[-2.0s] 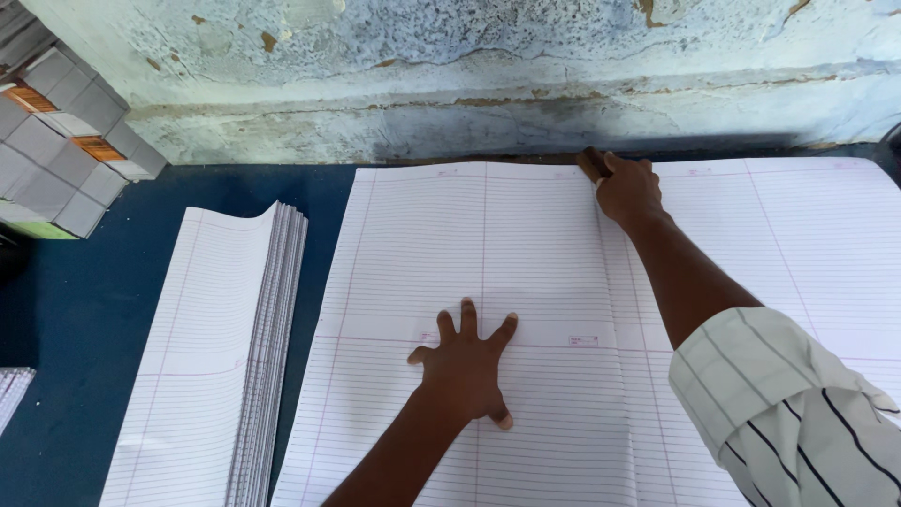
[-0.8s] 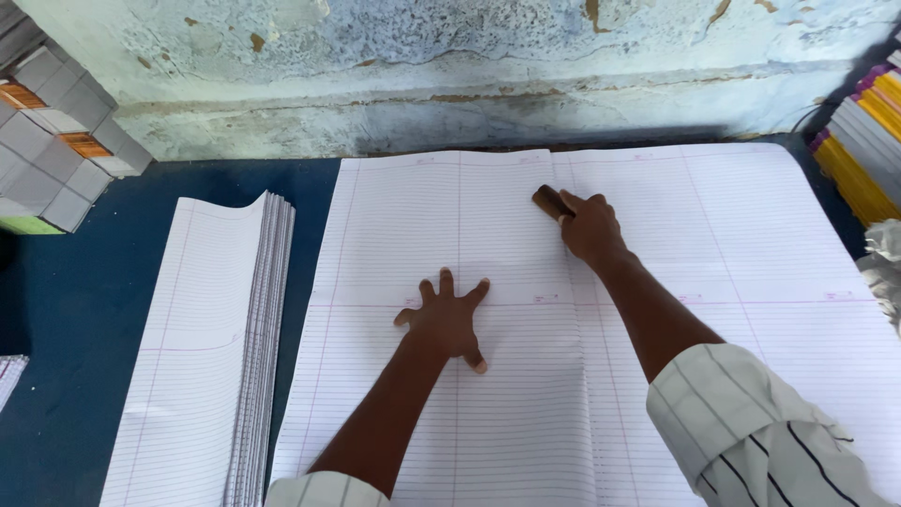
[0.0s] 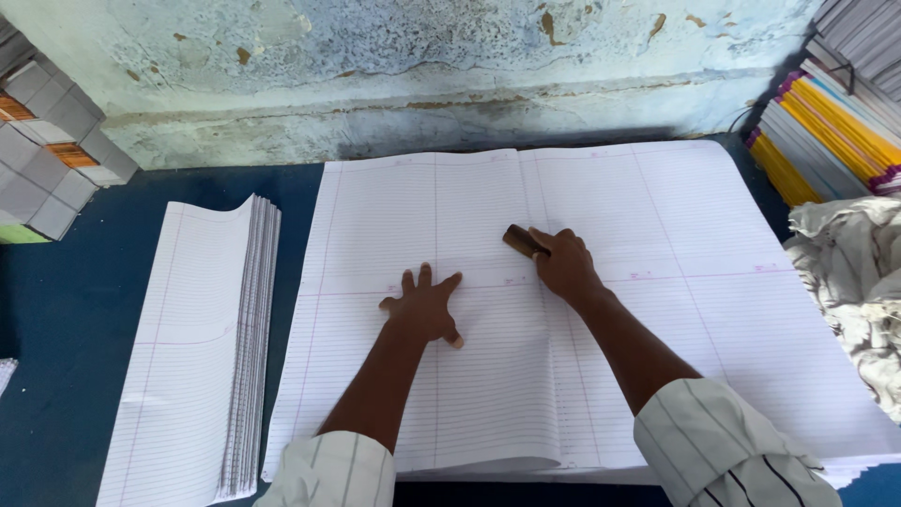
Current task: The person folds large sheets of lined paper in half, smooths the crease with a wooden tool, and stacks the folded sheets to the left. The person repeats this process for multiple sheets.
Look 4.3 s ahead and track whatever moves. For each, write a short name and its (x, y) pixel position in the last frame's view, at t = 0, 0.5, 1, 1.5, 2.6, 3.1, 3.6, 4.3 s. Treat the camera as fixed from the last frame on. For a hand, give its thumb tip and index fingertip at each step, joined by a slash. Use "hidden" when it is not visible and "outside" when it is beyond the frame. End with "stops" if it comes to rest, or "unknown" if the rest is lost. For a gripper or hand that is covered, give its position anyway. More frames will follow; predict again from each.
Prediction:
flat brown wooden creasing tool: (529, 244) (531, 273) (530, 295) (534, 324) (557, 392) (565, 416) (570, 426) (622, 329)
left hand: (458, 351)/(458, 276) (460, 348)/(452, 289) stops
right hand: (538, 255)/(532, 229) (541, 285)/(531, 255) (544, 306)/(529, 277) (546, 334)/(527, 306) (570, 395)/(541, 380) (582, 417)/(551, 407) (589, 428)/(554, 417) (616, 326)/(603, 297)

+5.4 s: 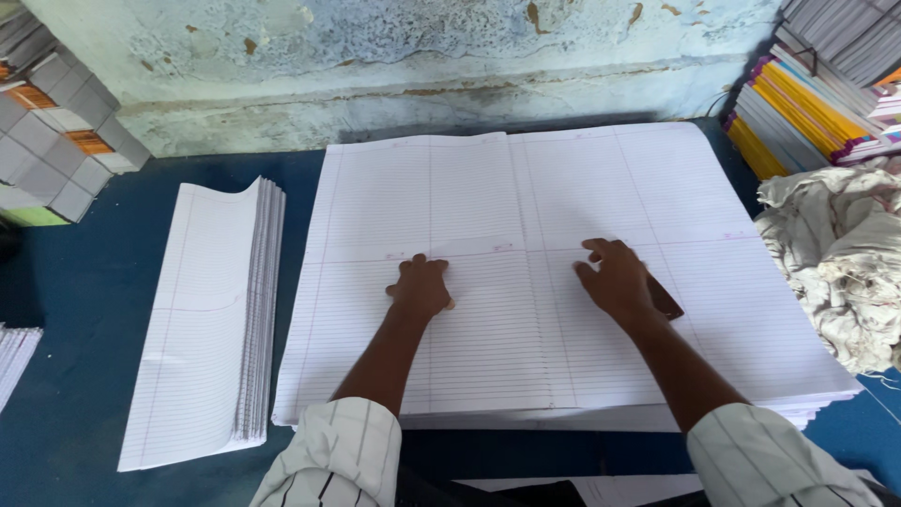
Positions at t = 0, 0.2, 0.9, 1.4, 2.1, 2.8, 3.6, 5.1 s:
large folded lined paper sheets: (425, 258) (425, 258) (425, 255) (428, 255) (473, 251) (516, 247) (488, 249) (455, 248)
left hand: (452, 309)/(443, 264) (452, 307)/(441, 265) (446, 300)/(433, 281) (346, 288)/(330, 275) (354, 279)/(346, 269) (398, 272)/(393, 263) (391, 272)/(394, 261) (415, 273)/(397, 266)
right hand: (576, 265)/(586, 245) (536, 267)/(552, 249) (508, 259)/(528, 254) (516, 249)/(526, 253) (565, 238)/(576, 239) (586, 218)/(599, 218) (522, 246)/(555, 226) (498, 255)/(489, 235)

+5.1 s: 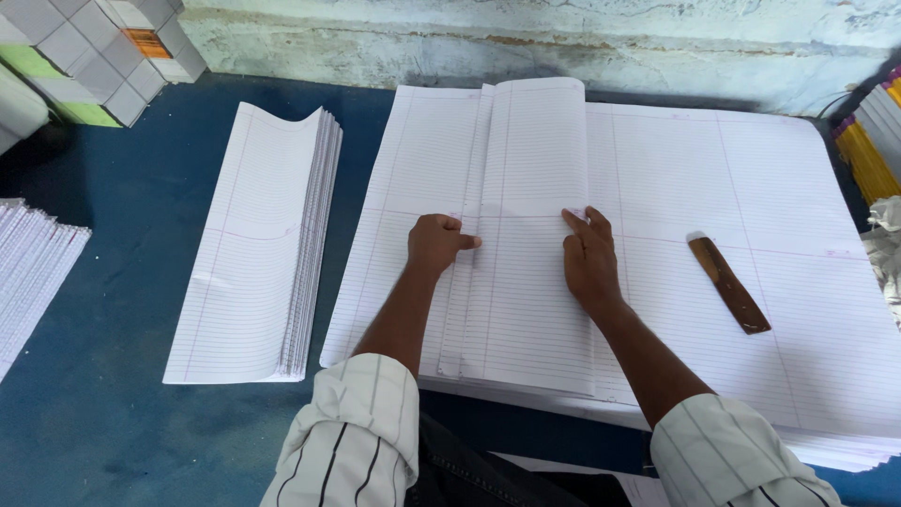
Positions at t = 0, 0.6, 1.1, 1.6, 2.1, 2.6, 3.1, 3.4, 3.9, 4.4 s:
left hand: (479, 244)/(459, 233) (475, 248)/(457, 235) (469, 242)/(456, 229) (467, 242)/(459, 228) (464, 241)/(460, 229) (464, 233)/(460, 233) (461, 229)/(452, 236) (457, 227)/(455, 233) (470, 231)/(471, 215) (485, 245)/(481, 224)
right hand: (574, 239)/(565, 216) (568, 236)/(578, 205) (556, 241)/(573, 208) (552, 242)/(570, 207) (551, 243)/(570, 208) (549, 247)/(568, 211) (546, 249)/(566, 212) (543, 249)/(566, 212) (543, 246)/(567, 209) (601, 225)/(598, 215)

